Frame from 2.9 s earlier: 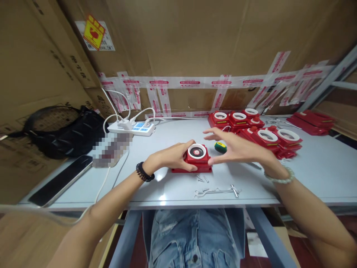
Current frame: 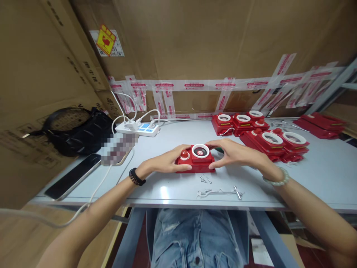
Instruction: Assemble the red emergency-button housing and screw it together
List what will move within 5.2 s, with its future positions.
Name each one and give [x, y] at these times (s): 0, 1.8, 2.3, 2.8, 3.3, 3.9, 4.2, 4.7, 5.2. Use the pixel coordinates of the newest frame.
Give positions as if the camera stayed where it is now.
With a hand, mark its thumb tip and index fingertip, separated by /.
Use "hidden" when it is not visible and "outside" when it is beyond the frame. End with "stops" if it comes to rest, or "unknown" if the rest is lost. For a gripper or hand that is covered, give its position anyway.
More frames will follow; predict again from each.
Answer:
green and yellow screwdriver: hidden hidden hidden [232, 153] [254, 145] [245, 173] [245, 174] [251, 155] [221, 126]
small silver screw: [209, 179] [209, 179] [209, 179] [209, 179] [209, 179] [209, 179] [209, 179] [210, 167] [199, 147]
left hand: [192, 169]/[197, 148] [201, 171]/[193, 151] [207, 171]/[200, 152] [198, 172]/[194, 153] stops
right hand: [210, 168]/[202, 147] [208, 167]/[201, 151] [206, 169]/[201, 149] [225, 158]/[229, 150] [242, 145]/[248, 144] [237, 172]/[245, 171] [238, 174]/[246, 172] [240, 153]/[249, 151] [214, 123]/[224, 123]

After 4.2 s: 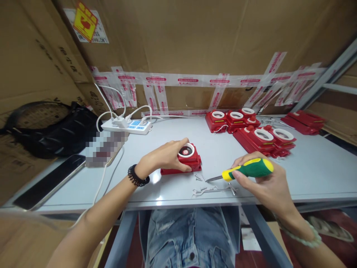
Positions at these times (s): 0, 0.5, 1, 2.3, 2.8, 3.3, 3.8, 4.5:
green and yellow screwdriver: [240, 171] [247, 152] [217, 122] [215, 123] [212, 123] [196, 124] stops
small silver screw: [204, 179] [205, 166] [194, 145] [194, 146] [194, 146] [194, 147] hidden hidden
right hand: [233, 171]/[241, 169] [236, 151]/[245, 149] [209, 120]/[219, 120] [209, 121]/[218, 123] [204, 121]/[214, 121] [189, 106]/[195, 109] [189, 108]/[197, 110] [187, 109]/[196, 109]

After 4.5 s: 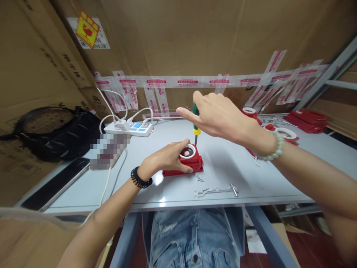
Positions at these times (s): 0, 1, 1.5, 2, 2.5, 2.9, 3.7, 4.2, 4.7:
right hand: [187, 111]/[196, 111] [189, 111]/[192, 111] [190, 111]/[195, 111] [186, 111]/[192, 112] [187, 112]/[194, 109] [193, 115]/[195, 111] [191, 112]/[197, 114] [193, 119]/[195, 114] [191, 112]/[196, 114]

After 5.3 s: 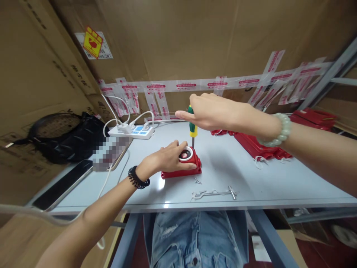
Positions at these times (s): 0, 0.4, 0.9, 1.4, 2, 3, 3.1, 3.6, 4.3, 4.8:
right hand: [181, 115]/[192, 114] [185, 124]/[188, 115] [184, 122]/[187, 113] [180, 118]/[186, 111] [193, 118]/[191, 111] [176, 109]/[181, 115] [176, 111]/[177, 117] [174, 111]/[190, 115] [180, 113]/[182, 115] [180, 111]/[174, 113]

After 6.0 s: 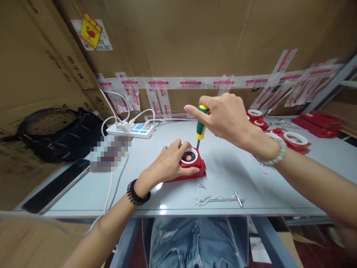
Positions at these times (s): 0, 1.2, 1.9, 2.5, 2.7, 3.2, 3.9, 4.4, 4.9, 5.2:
green and yellow screwdriver: [201, 128] [198, 130] [198, 128] [198, 128] [196, 128] [202, 129] [224, 99] [223, 156] [220, 167] [218, 169]
small silver screw: [202, 186] [202, 186] [202, 186] [202, 186] [202, 186] [202, 186] [202, 186] [202, 186] [205, 196] [205, 198]
right hand: [189, 107]/[198, 111] [182, 108]/[195, 114] [187, 110]/[193, 113] [182, 112]/[199, 116] [187, 110]/[195, 116] [196, 120]/[193, 118] [227, 71]/[226, 76] [225, 136]/[226, 135] [221, 147]/[222, 144] [216, 149]/[217, 145]

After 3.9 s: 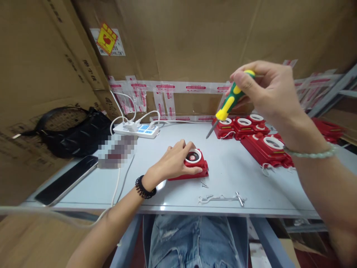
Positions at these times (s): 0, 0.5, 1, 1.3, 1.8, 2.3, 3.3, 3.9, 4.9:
green and yellow screwdriver: [229, 104] [225, 156] [223, 167] [221, 168] [232, 155] [230, 137] [218, 140] [224, 141] [214, 141]
small silver screw: [205, 186] [205, 186] [207, 195] [207, 196] [211, 184] [207, 166] stops
left hand: [203, 170]/[195, 153] [199, 171]/[196, 154] [200, 172]/[196, 154] [200, 172]/[195, 153] [199, 172]/[196, 154] [199, 172]/[196, 154] [200, 173]/[195, 154] [199, 172]/[196, 154] [194, 170]/[193, 158]
right hand: [232, 81]/[231, 84] [228, 138]/[228, 137] [224, 147]/[224, 145] [220, 150]/[220, 146] [233, 135]/[233, 134] [234, 115]/[235, 116] [216, 121]/[216, 122] [228, 121]/[229, 123] [205, 123]/[208, 127]

